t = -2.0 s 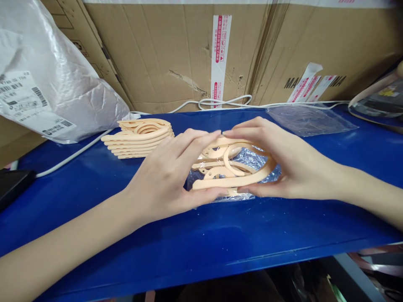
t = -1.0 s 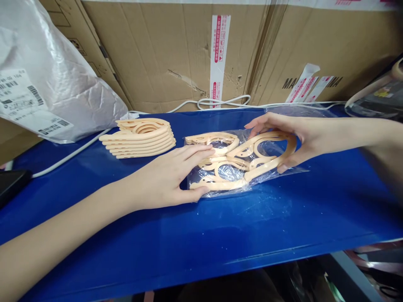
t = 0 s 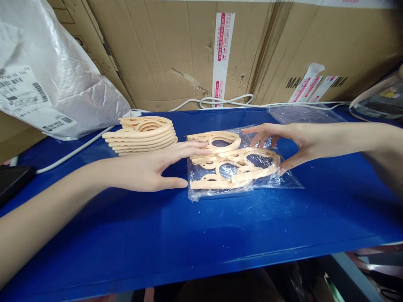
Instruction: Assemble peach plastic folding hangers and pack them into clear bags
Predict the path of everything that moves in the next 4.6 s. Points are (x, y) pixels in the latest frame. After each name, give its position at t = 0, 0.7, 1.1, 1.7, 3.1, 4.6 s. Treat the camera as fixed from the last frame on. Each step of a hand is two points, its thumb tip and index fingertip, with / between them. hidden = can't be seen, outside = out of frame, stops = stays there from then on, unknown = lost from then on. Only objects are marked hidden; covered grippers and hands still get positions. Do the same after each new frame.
peach folding hanger: (248, 165) (231, 171) (225, 172) stops
peach folding hanger: (146, 125) (146, 125) (146, 125) (146, 125) (146, 125) (222, 151)
left hand: (193, 185)/(213, 152) (191, 187)/(213, 150) (194, 186)/(212, 150) (193, 187)/(212, 151) (133, 135)/(137, 107) (217, 174)/(219, 137)
right hand: (276, 171)/(241, 132) (267, 171)/(234, 137) (258, 173)/(229, 145) (256, 175)/(227, 142) (257, 149)/(242, 133) (256, 134)/(241, 127)

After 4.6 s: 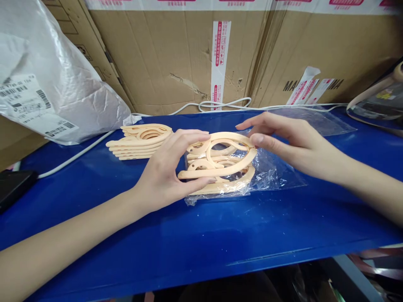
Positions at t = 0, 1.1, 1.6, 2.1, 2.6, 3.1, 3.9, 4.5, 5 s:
peach folding hanger: (219, 155) (222, 162) (220, 159) (222, 162) (221, 161) (229, 169) (302, 127) (246, 151) (232, 153)
left hand: (215, 178)/(215, 142) (219, 190)/(219, 137) (216, 186)/(213, 133) (215, 188)/(211, 134) (213, 186)/(207, 135) (221, 194)/(216, 144) (216, 184)/(207, 139) stops
right hand: (250, 139)/(238, 131) (243, 149)/(233, 131) (243, 148)/(234, 132) (245, 151)/(236, 130) (245, 149)/(236, 131) (237, 204)/(218, 145) (303, 136)/(281, 97) (260, 162)/(239, 121) (263, 154)/(242, 122)

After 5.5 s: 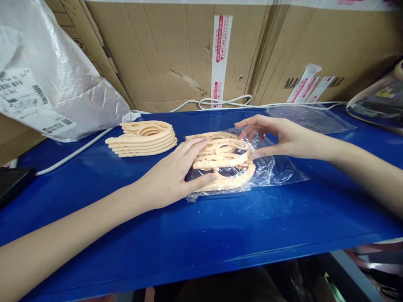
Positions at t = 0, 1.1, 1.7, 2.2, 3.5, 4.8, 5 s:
clear plastic bag: (242, 164) (245, 159) (243, 158) (236, 158) (221, 151) (228, 160) (227, 160)
left hand: (219, 177)/(212, 142) (246, 185)/(246, 149) (260, 206)/(255, 159) (262, 209)/(261, 168) (255, 180)/(274, 168) (243, 207)/(242, 209) (244, 193)/(260, 190)
right hand: (250, 158)/(234, 129) (258, 135)/(257, 116) (252, 131)/(244, 105) (249, 147)/(237, 110) (239, 157)/(232, 116) (239, 134)/(238, 133) (239, 136)/(232, 132)

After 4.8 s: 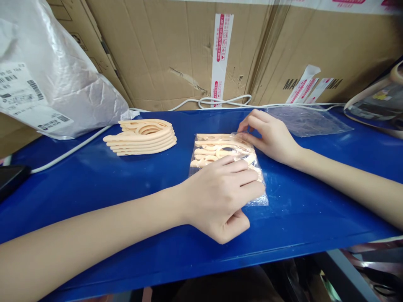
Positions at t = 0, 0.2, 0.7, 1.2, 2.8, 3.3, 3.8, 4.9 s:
clear plastic bag: (228, 159) (228, 159) (226, 160) (229, 164) (221, 116) stops
clear plastic bag: (309, 120) (309, 120) (309, 120) (309, 120) hidden (277, 190) (258, 181) (236, 172)
left hand: (243, 206)/(243, 208) (244, 192)/(261, 189) (243, 196)/(261, 168) (242, 198)/(253, 173) (242, 164)/(249, 145) (217, 176)/(216, 155) (217, 213)/(204, 152) (190, 216)/(196, 141)
right hand: (239, 133)/(238, 133) (240, 135)/(232, 132) (242, 143)/(228, 141) (243, 144)/(230, 146) unknown

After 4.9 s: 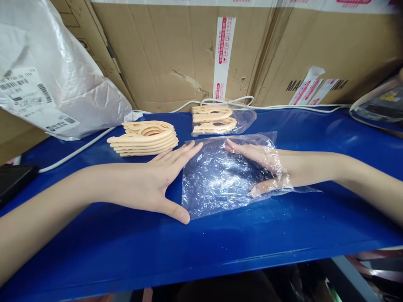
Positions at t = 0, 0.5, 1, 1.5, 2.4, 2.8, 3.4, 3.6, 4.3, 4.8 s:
peach folding hanger: (149, 129) (149, 129) (149, 129) (149, 129) (152, 126) (226, 165) (229, 166) (228, 169) (227, 168) (247, 150)
clear plastic bag: (236, 175) (239, 177) (231, 175) (236, 183) stops
left hand: (190, 218)/(197, 143) (191, 216)/(199, 140) (180, 133)/(173, 92) (150, 135)/(144, 97) (147, 137)/(152, 104) (217, 184)/(224, 140) (223, 193)/(221, 141) (220, 191)/(221, 143) (221, 187)/(226, 146) (227, 191)/(222, 127)
right hand: (256, 196)/(228, 141) (272, 183)/(241, 143) (269, 185)/(239, 148) (269, 185)/(239, 148) (264, 140)/(255, 140) (249, 155)/(252, 145) (247, 159)/(254, 152) (245, 162)/(251, 153) (245, 168)/(239, 147) (257, 180)/(240, 117)

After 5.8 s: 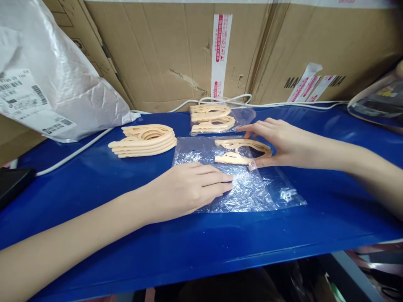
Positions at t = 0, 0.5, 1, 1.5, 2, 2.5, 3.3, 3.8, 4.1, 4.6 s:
peach folding hanger: (244, 152) (242, 152) (224, 155) (210, 152) (207, 151) stops
left hand: (220, 192)/(231, 188) (218, 190)/(231, 188) (220, 192)/(232, 189) (220, 192)/(232, 189) (220, 192)/(231, 190) (221, 192)/(232, 191) (221, 195)/(231, 195) (222, 196)/(231, 196) (220, 195)/(232, 191) (150, 132)/(153, 110)
right hand: (249, 167)/(237, 131) (262, 162)/(243, 131) (244, 163)/(234, 135) (233, 156)/(230, 140) (235, 155)/(231, 137) (237, 156)/(229, 139) (239, 160)/(222, 139) (239, 160)/(223, 140) (241, 152)/(228, 135) (250, 146)/(238, 134)

